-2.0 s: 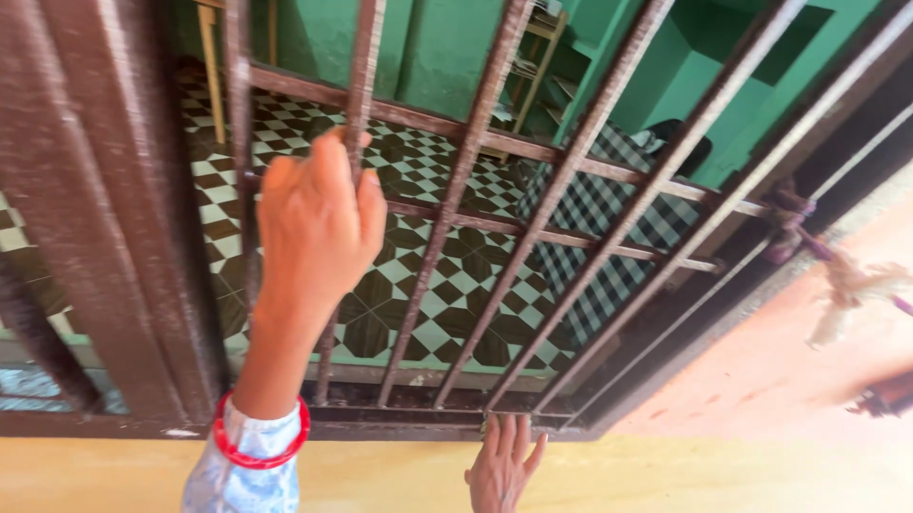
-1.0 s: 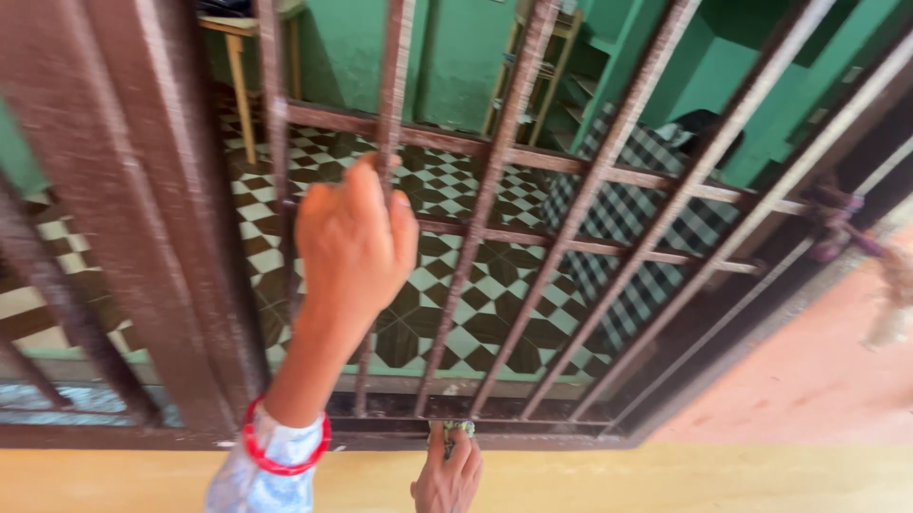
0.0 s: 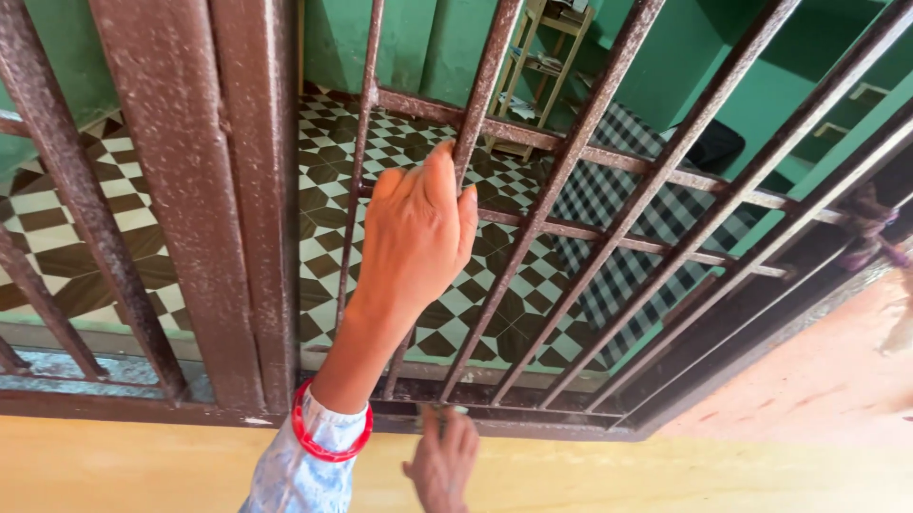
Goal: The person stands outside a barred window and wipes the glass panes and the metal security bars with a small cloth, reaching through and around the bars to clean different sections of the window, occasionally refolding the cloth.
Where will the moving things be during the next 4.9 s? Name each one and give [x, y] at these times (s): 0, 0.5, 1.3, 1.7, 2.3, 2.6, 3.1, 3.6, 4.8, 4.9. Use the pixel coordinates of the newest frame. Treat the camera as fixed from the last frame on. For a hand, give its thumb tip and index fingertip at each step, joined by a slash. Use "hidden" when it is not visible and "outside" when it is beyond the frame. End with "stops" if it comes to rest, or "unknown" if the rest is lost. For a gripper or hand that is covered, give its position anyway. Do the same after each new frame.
yellow and blue patterned cloth: [441, 413] [586, 428] [464, 423] [366, 410] [514, 422] [599, 433] [763, 349] [760, 290] [658, 371] [655, 374]
left hand: [472, 187]/[455, 146] [459, 185]/[442, 145] [461, 185]/[443, 140] [469, 189]/[450, 140] [470, 188]/[448, 138] [462, 183]/[443, 132] stops
right hand: [405, 461]/[427, 396] [567, 430]/[583, 402] [423, 472]/[458, 405] [339, 450]/[344, 401] [472, 470]/[503, 401] [582, 446]/[598, 407] [737, 369]/[790, 341] [751, 287]/[751, 268] [653, 370]/[654, 344] [649, 372]/[648, 347]

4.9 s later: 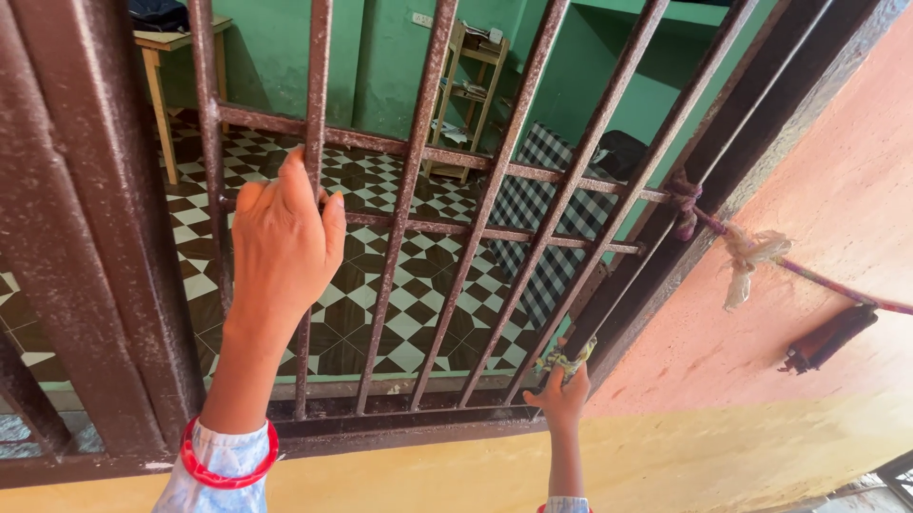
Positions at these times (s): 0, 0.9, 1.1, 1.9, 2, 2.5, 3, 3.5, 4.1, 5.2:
yellow and blue patterned cloth: [565, 361] [566, 405] [585, 368] [547, 336] [535, 349] [553, 366] [680, 153] [623, 164] [612, 198] [564, 151]
right hand: [559, 359]/[557, 336] [553, 400]/[572, 374] [565, 376]/[596, 349] [547, 327]/[532, 324] [542, 333]/[522, 337] [511, 386]/[571, 360] [671, 191]/[686, 130] [630, 212]/[635, 162] [598, 255]/[605, 209] [559, 213]/[551, 153]

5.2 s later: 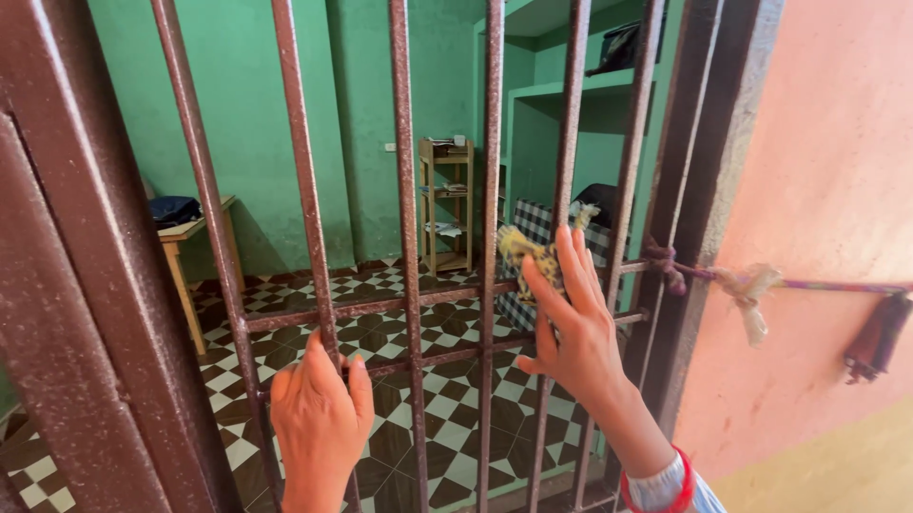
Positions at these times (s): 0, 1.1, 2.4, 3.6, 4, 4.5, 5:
yellow and blue patterned cloth: [539, 256] [524, 491] [495, 371] [423, 286] [419, 333] [423, 432] [428, 472]
left hand: [358, 357]/[322, 328] [360, 357]/[321, 327] [361, 361]/[321, 329] [360, 362]/[323, 329] [351, 368]/[325, 330] [362, 445]/[323, 409] [426, 499]/[415, 463]
right hand: [555, 309]/[529, 263] [521, 500]/[510, 474] [474, 463]/[469, 396] [435, 353]/[422, 316] [426, 400]/[403, 365] [421, 503]/[412, 461] [504, 487]/[489, 435]

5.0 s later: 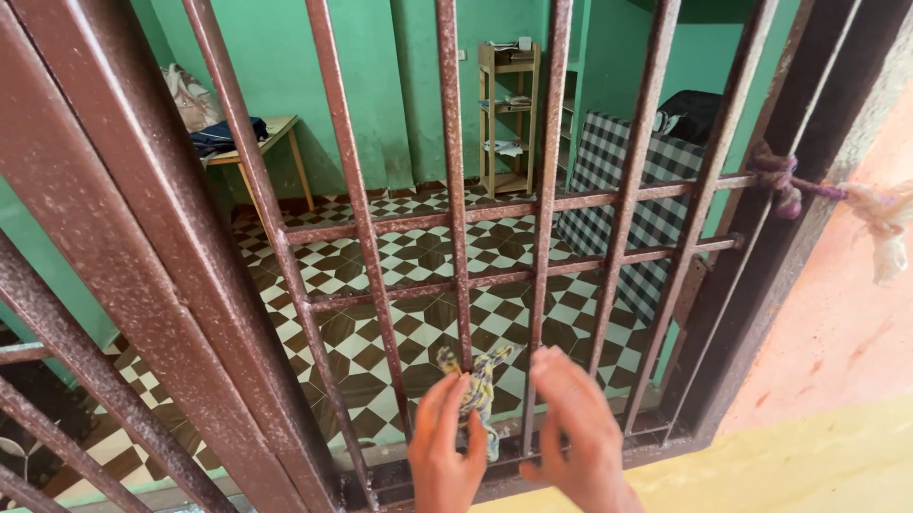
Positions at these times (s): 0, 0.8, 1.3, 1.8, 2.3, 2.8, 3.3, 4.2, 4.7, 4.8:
yellow and blue patterned cloth: [476, 388] [476, 367] [476, 412] [451, 429] [473, 462] [490, 448] [461, 470] [453, 453] [468, 473] [472, 470]
left hand: [474, 411]/[464, 378] [471, 386]/[458, 386] [493, 437]/[470, 388] [407, 444]/[396, 409] [477, 474]/[456, 433] [454, 468]/[457, 468] [443, 476]/[444, 437] [393, 465]/[394, 420] [409, 472]/[394, 462] [421, 454]/[411, 448]
right hand: [553, 409]/[539, 359] [488, 391]/[489, 371] [499, 418]/[501, 391] [513, 429]/[513, 412] [500, 402]/[499, 402] [508, 396]/[508, 395] [521, 400]/[502, 387] [512, 456]/[493, 389] [531, 426]/[528, 417] [523, 421]/[530, 409]

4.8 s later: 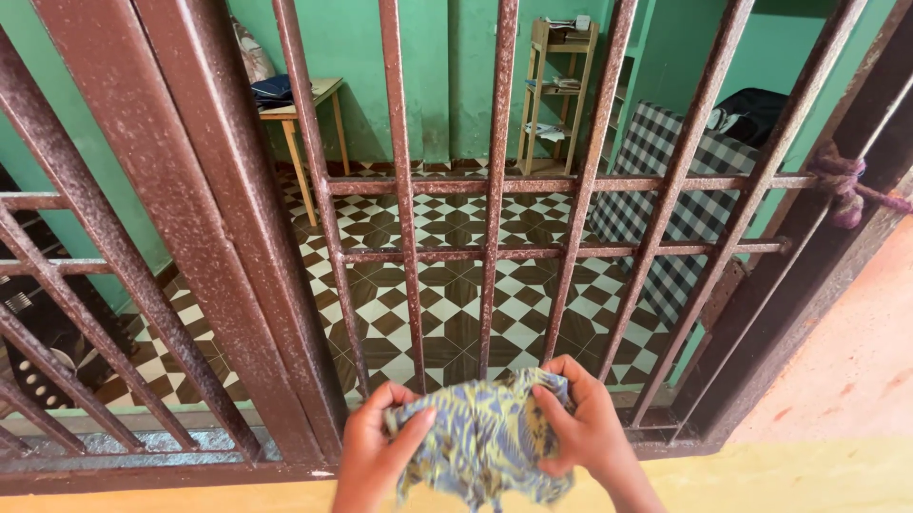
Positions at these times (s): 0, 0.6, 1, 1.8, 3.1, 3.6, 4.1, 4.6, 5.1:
yellow and blue patterned cloth: [478, 436] [469, 425] [391, 267] [371, 220] [302, 217] [336, 201] [334, 206] [364, 313] [377, 403]
left hand: [431, 414]/[422, 407] [450, 422]/[439, 381] [398, 303]/[362, 287] [425, 249]/[391, 201] [355, 231]/[293, 188] [332, 200]/[279, 149] [335, 206]/[292, 162] [354, 305]/[327, 268] [373, 394]/[345, 365]
right hand: [533, 397]/[542, 387] [547, 438]/[494, 420] [550, 312]/[546, 281] [538, 303]/[530, 298] [530, 304]/[525, 297] [529, 304]/[523, 297] [527, 306]/[522, 294] [533, 305]/[526, 294] [535, 304]/[529, 292]

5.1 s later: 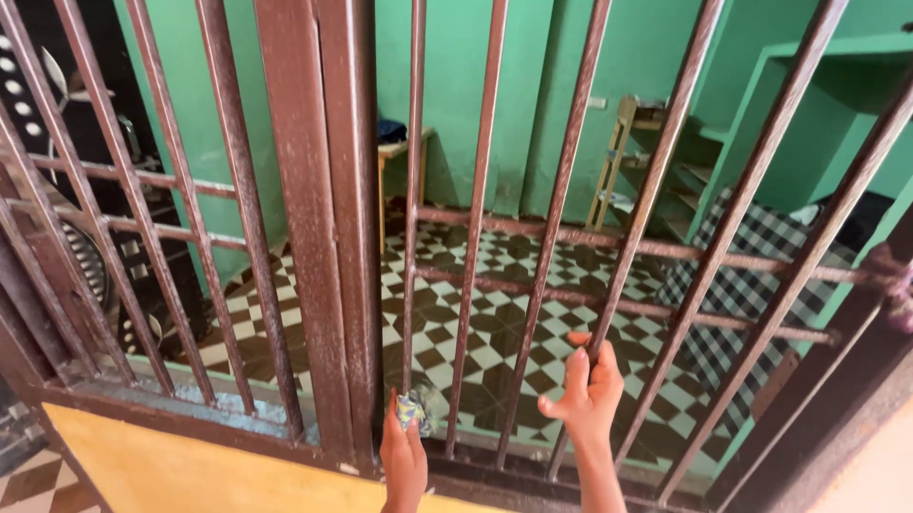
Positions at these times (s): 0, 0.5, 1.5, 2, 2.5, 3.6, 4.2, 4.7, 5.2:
yellow and blue patterned cloth: [412, 412] [459, 222] [464, 301] [447, 409] [541, 231] [521, 251] [497, 426] [651, 259] [615, 255]
left hand: [411, 402]/[392, 371] [501, 249]/[478, 206] [485, 333]/[490, 296] [474, 428]/[483, 395] [575, 283]/[586, 242] [497, 187]/[476, 160] [493, 189]/[479, 164] [492, 190]/[480, 169] [492, 191]/[478, 172]
right hand: [574, 352]/[570, 340] [580, 352]/[576, 340] [580, 354]/[578, 343] [581, 354]/[580, 341] [590, 362]/[576, 338] [502, 287]/[541, 233] [454, 468]/[514, 398] [656, 277]/[679, 218] [541, 339]/[615, 252]

